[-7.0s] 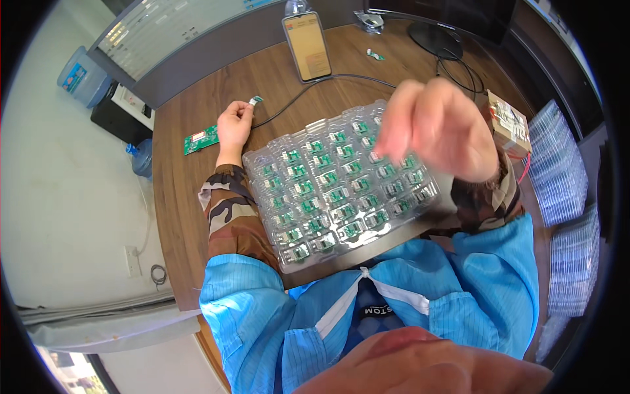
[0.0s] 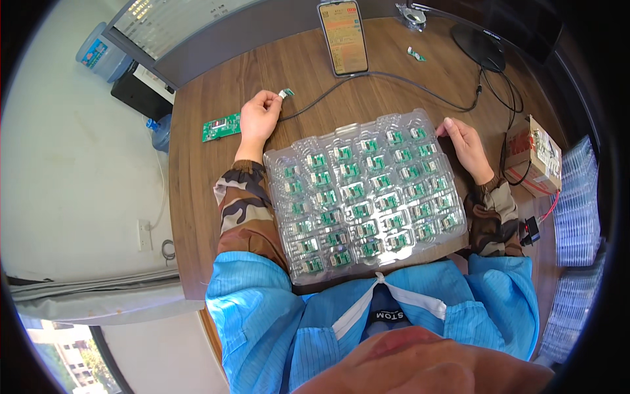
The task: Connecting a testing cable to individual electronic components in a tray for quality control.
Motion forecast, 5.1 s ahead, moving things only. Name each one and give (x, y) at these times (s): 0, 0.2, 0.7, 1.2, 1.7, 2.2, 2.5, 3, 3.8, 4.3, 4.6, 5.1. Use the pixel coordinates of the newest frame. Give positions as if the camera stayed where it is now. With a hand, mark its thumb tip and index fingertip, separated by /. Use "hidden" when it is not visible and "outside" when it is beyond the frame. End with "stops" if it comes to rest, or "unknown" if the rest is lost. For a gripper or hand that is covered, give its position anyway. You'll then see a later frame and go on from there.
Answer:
small green circuit board with white socket: (286, 93) (289, 92) (290, 90) (290, 89) (292, 88) (291, 90) (319, 92) (365, 97) (368, 102) stops
small green circuit board with white socket: (306, 246) (306, 246) (306, 246) (306, 246) (306, 246) (306, 246) (306, 246) (306, 246) (306, 246) (290, 209) (302, 85) (292, 80)
test cable with white connector: (282, 97) (283, 96) (285, 92) (285, 91) (290, 91) (288, 91) (293, 85) (285, 89) (288, 87) stops
left hand: (277, 101)/(277, 104) (280, 100)/(280, 102) (280, 98)/(280, 102) (281, 96)/(281, 100) (283, 96)/(282, 100) (283, 95)/(283, 96) (286, 94)/(285, 96) (280, 96)/(280, 99) (282, 90)/(281, 94) stops
right hand: (447, 121)/(441, 136) (462, 138)/(459, 144) (531, 216)/(532, 204) (532, 217)/(532, 211) (517, 175)/(519, 171) (283, 82)/(292, 90) (292, 71)/(297, 75) (355, 98)/(362, 97) (316, 227)/(312, 226) (299, 201)/(294, 200) (296, 80)/(290, 81) (300, 80)/(297, 79)

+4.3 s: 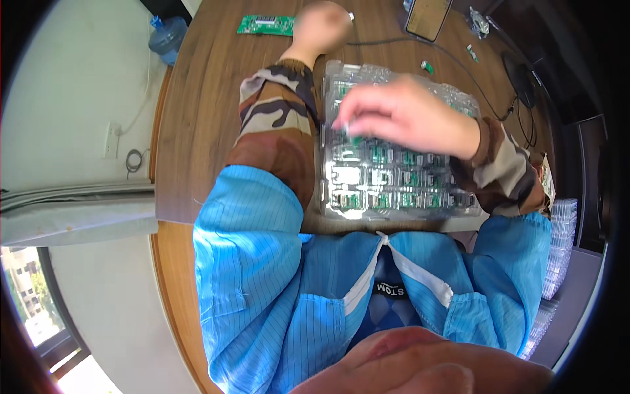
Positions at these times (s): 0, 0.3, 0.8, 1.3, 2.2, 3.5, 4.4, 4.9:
small green circuit board with white socket: (348, 128) (383, 20) (357, 13) (355, 11) (355, 15) (344, 15) (349, 19) (349, 20)
test cable with white connector: (350, 17) (352, 14) (351, 14) (350, 14) (348, 16) (335, 15) (340, 20) (342, 20)
right hand: (358, 124)/(353, 120) (376, 13)/(367, 11) (363, 17)/(358, 15) (363, 16)/(359, 14) (433, 65)/(425, 48) (506, 241)/(515, 231) stops

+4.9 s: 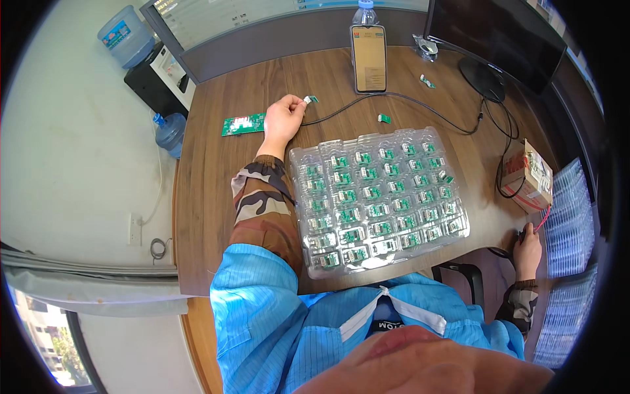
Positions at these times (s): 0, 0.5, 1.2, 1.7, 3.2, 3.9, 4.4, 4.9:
small green circuit board with white socket: (311, 99) (312, 101) (312, 103) (311, 104) (296, 104) (296, 105) (307, 102) (313, 98)
test cable with white connector: (306, 101) (307, 103) (308, 104) (306, 106) (292, 105) (292, 108) (301, 104) (308, 100)
right hand: (524, 244)/(527, 231) (522, 242)/(526, 230) (407, 76)/(405, 62) (386, 72)/(387, 61) (573, 173)/(575, 175) (571, 176)/(572, 179) (576, 147)/(577, 144) (445, 132)/(440, 124)

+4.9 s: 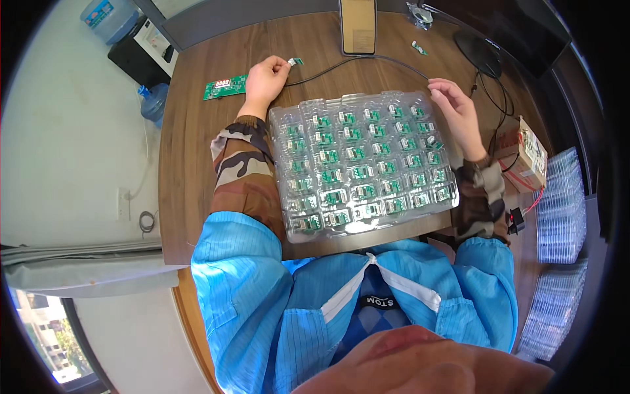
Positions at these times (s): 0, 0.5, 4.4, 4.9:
right hand: (436, 100)/(431, 91) (424, 109)/(419, 102) stops

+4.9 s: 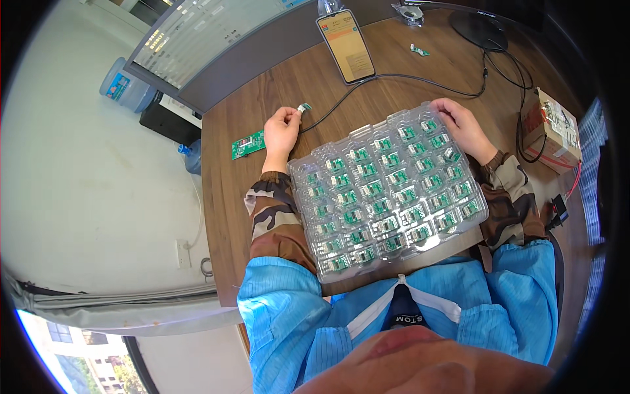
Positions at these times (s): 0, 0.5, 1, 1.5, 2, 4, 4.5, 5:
right hand: (442, 117)/(434, 110) (442, 116)/(435, 110) (442, 115)/(435, 109) (442, 116)/(435, 108) (442, 115)/(434, 107) (557, 198)/(557, 189) stops

